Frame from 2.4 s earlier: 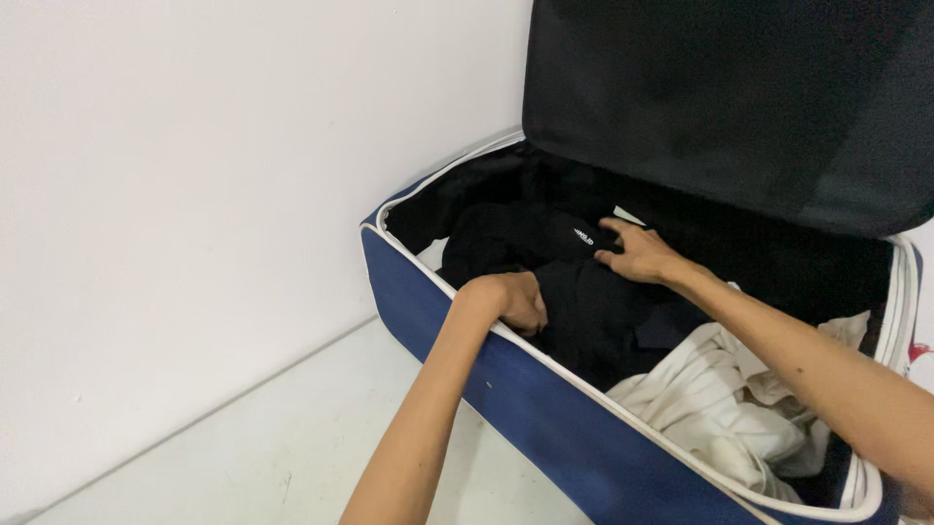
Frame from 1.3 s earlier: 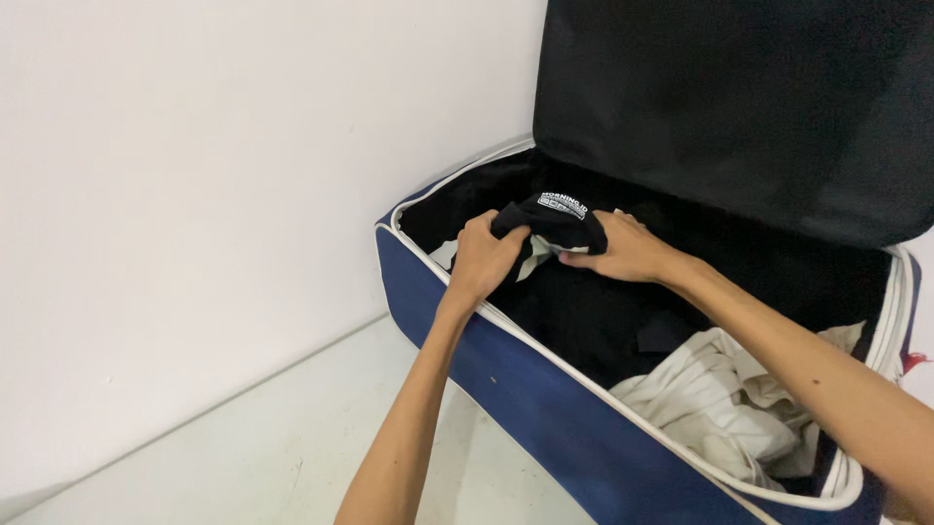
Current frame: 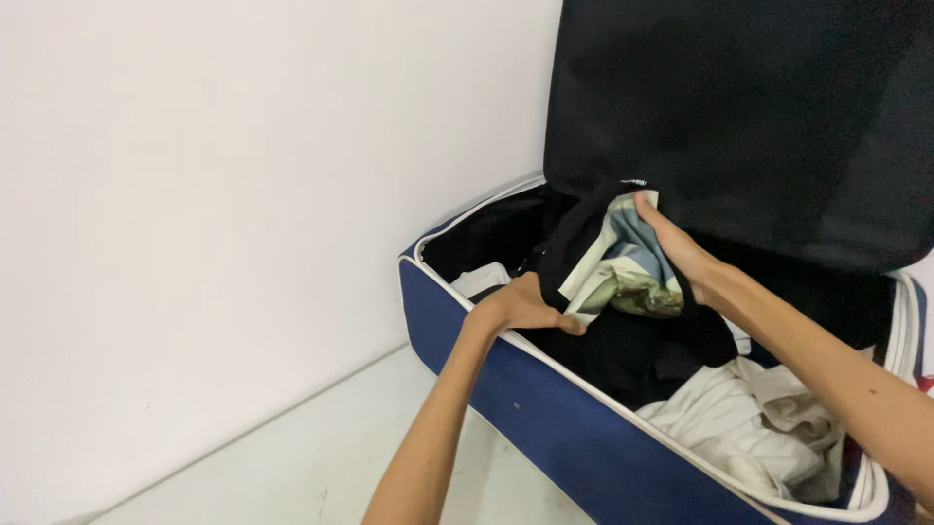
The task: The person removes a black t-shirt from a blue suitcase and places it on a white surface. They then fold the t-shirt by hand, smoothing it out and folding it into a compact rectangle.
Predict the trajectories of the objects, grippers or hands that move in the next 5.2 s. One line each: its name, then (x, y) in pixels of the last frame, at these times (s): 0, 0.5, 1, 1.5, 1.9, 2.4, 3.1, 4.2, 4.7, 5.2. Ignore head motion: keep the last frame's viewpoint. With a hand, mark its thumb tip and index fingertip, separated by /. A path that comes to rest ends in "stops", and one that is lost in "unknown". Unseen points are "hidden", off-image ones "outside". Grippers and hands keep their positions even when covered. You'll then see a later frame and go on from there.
black t-shirt with graphic print: (613, 270) (521, 243) (365, 321) (270, 427) outside outside outside outside outside outside
left hand: (576, 334)/(566, 282) (488, 244)/(490, 234) (331, 335)/(342, 326) (234, 461)/(234, 444) outside outside outside outside outside outside
right hand: (637, 197)/(609, 235) (552, 184)/(537, 222) (374, 265)/(384, 297) (245, 392)/(295, 416) outside/(196, 513) (343, 496)/(365, 455) (332, 460)/(325, 437) outside/(402, 522) (346, 517)/(339, 476) (339, 473)/(337, 439)

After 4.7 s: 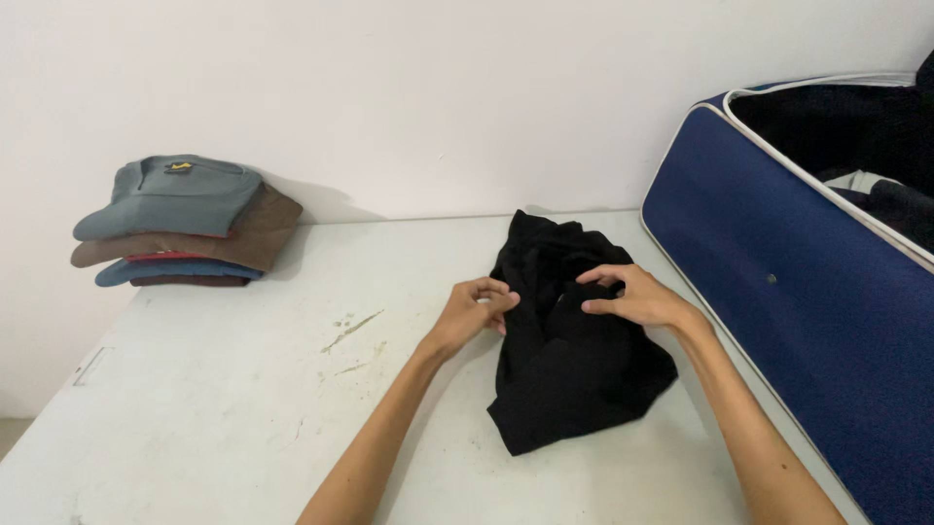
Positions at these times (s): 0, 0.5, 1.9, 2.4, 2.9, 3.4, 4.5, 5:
black t-shirt with graphic print: (569, 335) (536, 322) (499, 309) (494, 318) (481, 323) (491, 349) (496, 391) (494, 397)
left hand: (518, 294)/(513, 295) (438, 289)/(407, 284) (367, 282)/(346, 254) (436, 343)/(404, 300) (412, 317)/(392, 287) (410, 356)/(360, 310) (405, 349)/(361, 307) (338, 286)/(325, 298)
right hand: (583, 310)/(578, 283) (590, 275)/(595, 251) (566, 301)/(601, 261) (552, 302)/(592, 259) (562, 290)/(609, 255) (581, 342)/(628, 310) (593, 314)/(625, 288) (603, 268)/(615, 274)

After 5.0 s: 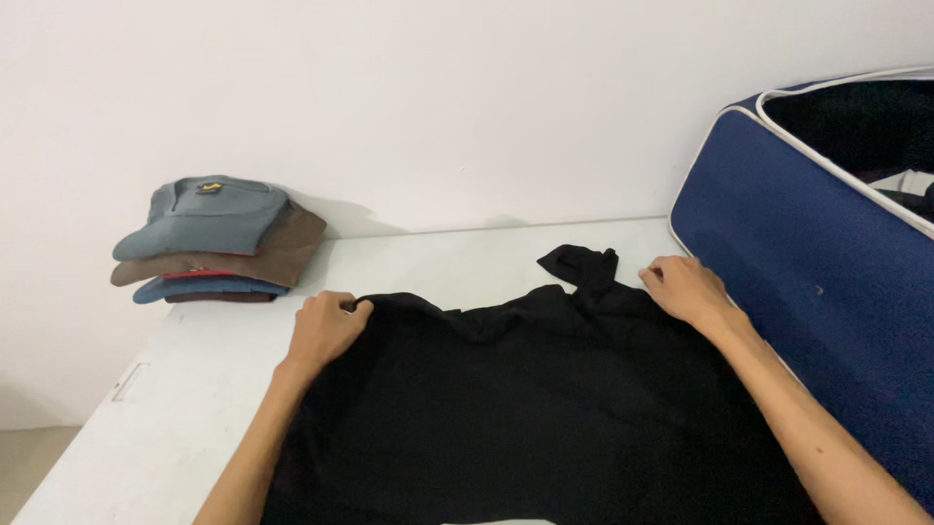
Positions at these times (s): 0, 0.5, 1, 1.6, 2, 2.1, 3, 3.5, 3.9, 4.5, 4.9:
black t-shirt with graphic print: (525, 411) (527, 392) (511, 394) (529, 420) (515, 414) (512, 410) (503, 403) (496, 401) (490, 399) (499, 398) (499, 398)
left hand: (366, 302)/(354, 314) (338, 264)/(340, 263) (394, 272)/(388, 273) (401, 323)/(381, 294) (398, 303)/(377, 277) (392, 302)/(372, 278) (378, 303)/(345, 282) (374, 300)/(340, 276) (373, 295)/(341, 275) (433, 303)/(411, 278) (382, 299)/(361, 280)
right hand: (636, 276)/(649, 281) (656, 223)/(664, 224) (614, 245)/(614, 239) (631, 286)/(643, 272) (604, 271)/(625, 249) (590, 270)/(614, 244) (567, 292)/(598, 260) (557, 294)/(593, 254) (584, 276)/(593, 246) (548, 301)/(561, 268) (601, 284)/(619, 260)

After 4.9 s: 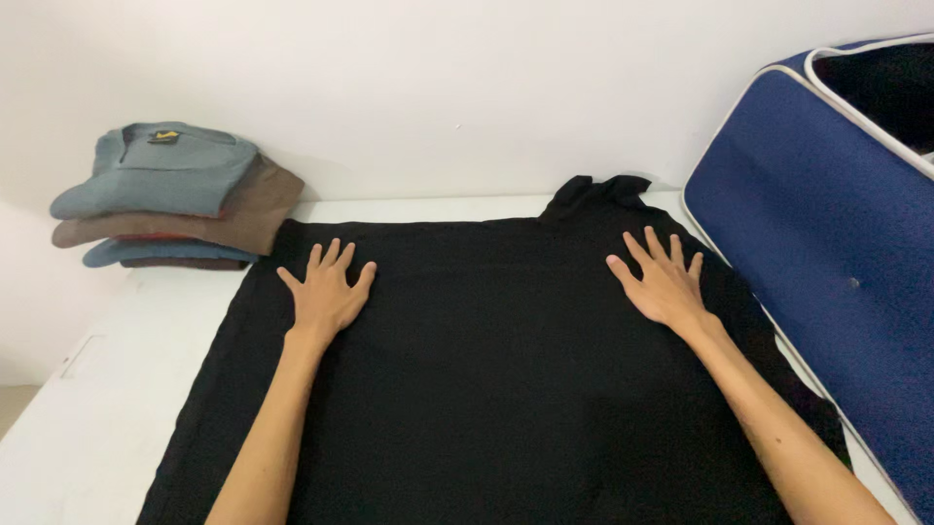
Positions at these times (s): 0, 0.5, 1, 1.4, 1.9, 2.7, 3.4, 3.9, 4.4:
black t-shirt with graphic print: (496, 379) (496, 379) (519, 348) (517, 340) (512, 335) (509, 340) (506, 372) stops
left hand: (371, 269)/(347, 246) (495, 241)/(491, 232) (572, 202)/(553, 198) (568, 192)/(558, 182) (562, 210)/(567, 170) (556, 208)/(554, 186) (394, 249)/(364, 222) (375, 253)/(333, 232) (433, 265)/(415, 233)
right hand: (612, 261)/(630, 235) (615, 255)/(627, 235) (641, 206)/(658, 196) (659, 198)/(660, 200) (670, 212)/(652, 179) (618, 201)/(614, 189) (594, 239)/(611, 208) (641, 260)/(652, 230) (556, 279)/(575, 239)

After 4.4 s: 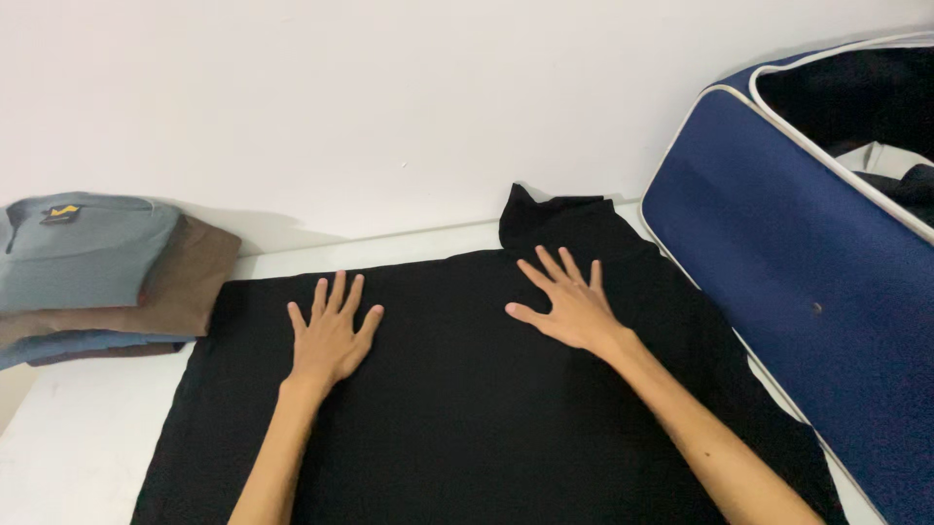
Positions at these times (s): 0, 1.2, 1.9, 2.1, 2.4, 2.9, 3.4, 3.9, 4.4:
left hand: (379, 311)/(356, 277) (289, 326)/(286, 309) (286, 342)/(268, 313) (291, 315)/(275, 299) (300, 317)/(282, 297) (295, 327)/(275, 298) (284, 339)/(258, 315) (278, 341)/(250, 308) (283, 333)/(248, 302)
right hand: (510, 310)/(525, 263) (582, 281)/(590, 263) (584, 310)/(594, 262) (591, 262)/(603, 244) (588, 265)/(603, 250) (580, 286)/(597, 251) (580, 299)/(591, 266) (587, 322)/(590, 271) (604, 304)/(611, 266)

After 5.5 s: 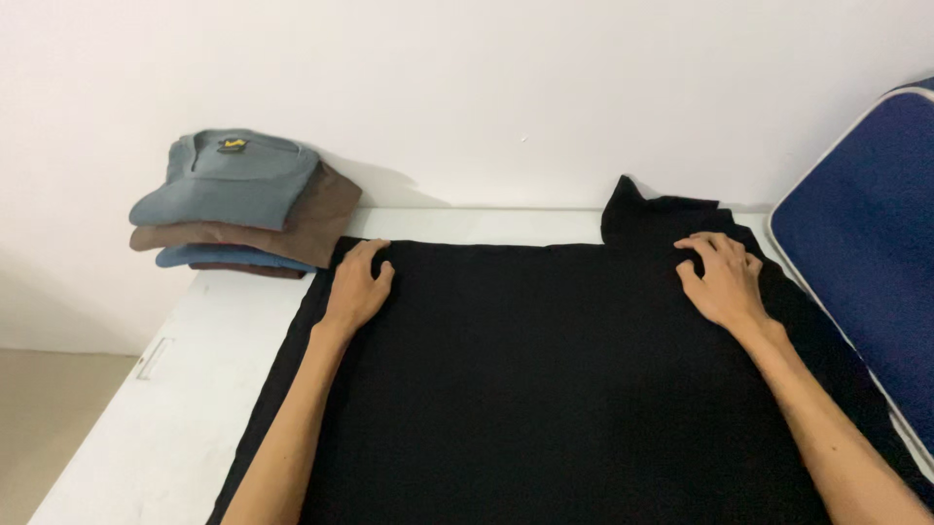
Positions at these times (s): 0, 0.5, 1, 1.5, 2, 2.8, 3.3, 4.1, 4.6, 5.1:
black t-shirt with graphic print: (562, 394) (562, 394) (562, 394) (562, 394) (562, 394) (559, 358) (558, 358) (560, 348) (568, 341) (564, 353)
left hand: (388, 265)/(385, 242) (381, 264)/(375, 237) (366, 252)/(362, 240) (410, 279)/(406, 263) (455, 248)/(449, 232) (639, 203)/(629, 194) (612, 197)/(620, 189) (631, 211)/(620, 208) (623, 181)/(596, 182) (670, 254)/(649, 209)
right hand: (681, 268)/(680, 247) (655, 252)/(662, 223) (677, 238)/(688, 218) (611, 279)/(621, 238) (705, 253)/(719, 228) (696, 195)/(717, 194) (702, 203)/(714, 199) (684, 227)/(678, 217) (695, 188)/(708, 154) (682, 231)/(676, 208)

